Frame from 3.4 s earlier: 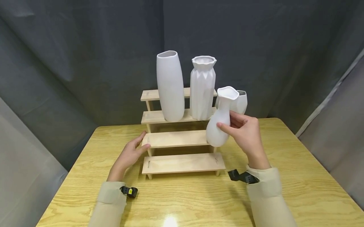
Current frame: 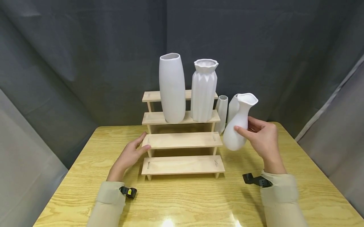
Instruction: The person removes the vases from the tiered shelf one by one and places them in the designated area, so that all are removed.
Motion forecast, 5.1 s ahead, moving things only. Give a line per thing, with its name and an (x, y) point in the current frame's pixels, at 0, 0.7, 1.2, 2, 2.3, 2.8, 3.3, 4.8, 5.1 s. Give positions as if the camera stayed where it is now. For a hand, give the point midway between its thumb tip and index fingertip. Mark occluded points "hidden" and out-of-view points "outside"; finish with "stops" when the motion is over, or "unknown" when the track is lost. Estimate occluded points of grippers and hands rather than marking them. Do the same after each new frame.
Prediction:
white curvy vase with flared pentagonal mouth: (239, 123) (235, 122) (235, 120) (232, 120) (232, 120) (230, 121) (230, 122) (225, 125) (225, 126)
right hand: (243, 121) (239, 120) (239, 119) (236, 119) (235, 120) (234, 120) (233, 121) (228, 125) (228, 125)

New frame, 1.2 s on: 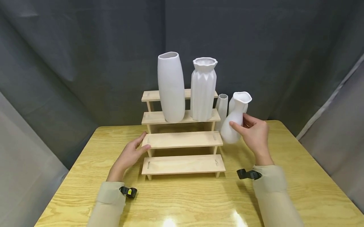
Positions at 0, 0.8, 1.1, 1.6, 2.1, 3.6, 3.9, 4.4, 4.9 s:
white curvy vase with flared pentagonal mouth: (235, 119) (232, 119) (232, 119) (230, 120) (230, 121) (226, 124) stops
right hand: (239, 118) (236, 118) (235, 118) (234, 119) (233, 120) (229, 124) stops

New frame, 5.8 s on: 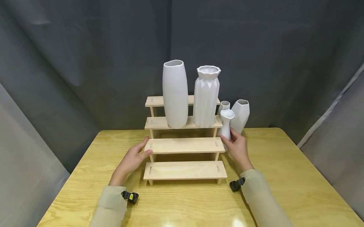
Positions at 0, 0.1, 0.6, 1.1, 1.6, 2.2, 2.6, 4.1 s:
right hand: (229, 131) (229, 131) (229, 131) (229, 131) (230, 131) (235, 129) (235, 128) (224, 122)

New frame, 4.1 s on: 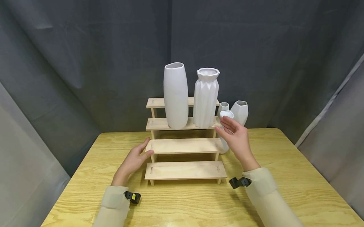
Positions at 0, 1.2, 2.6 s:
right hand: (224, 122) (218, 112) (211, 106)

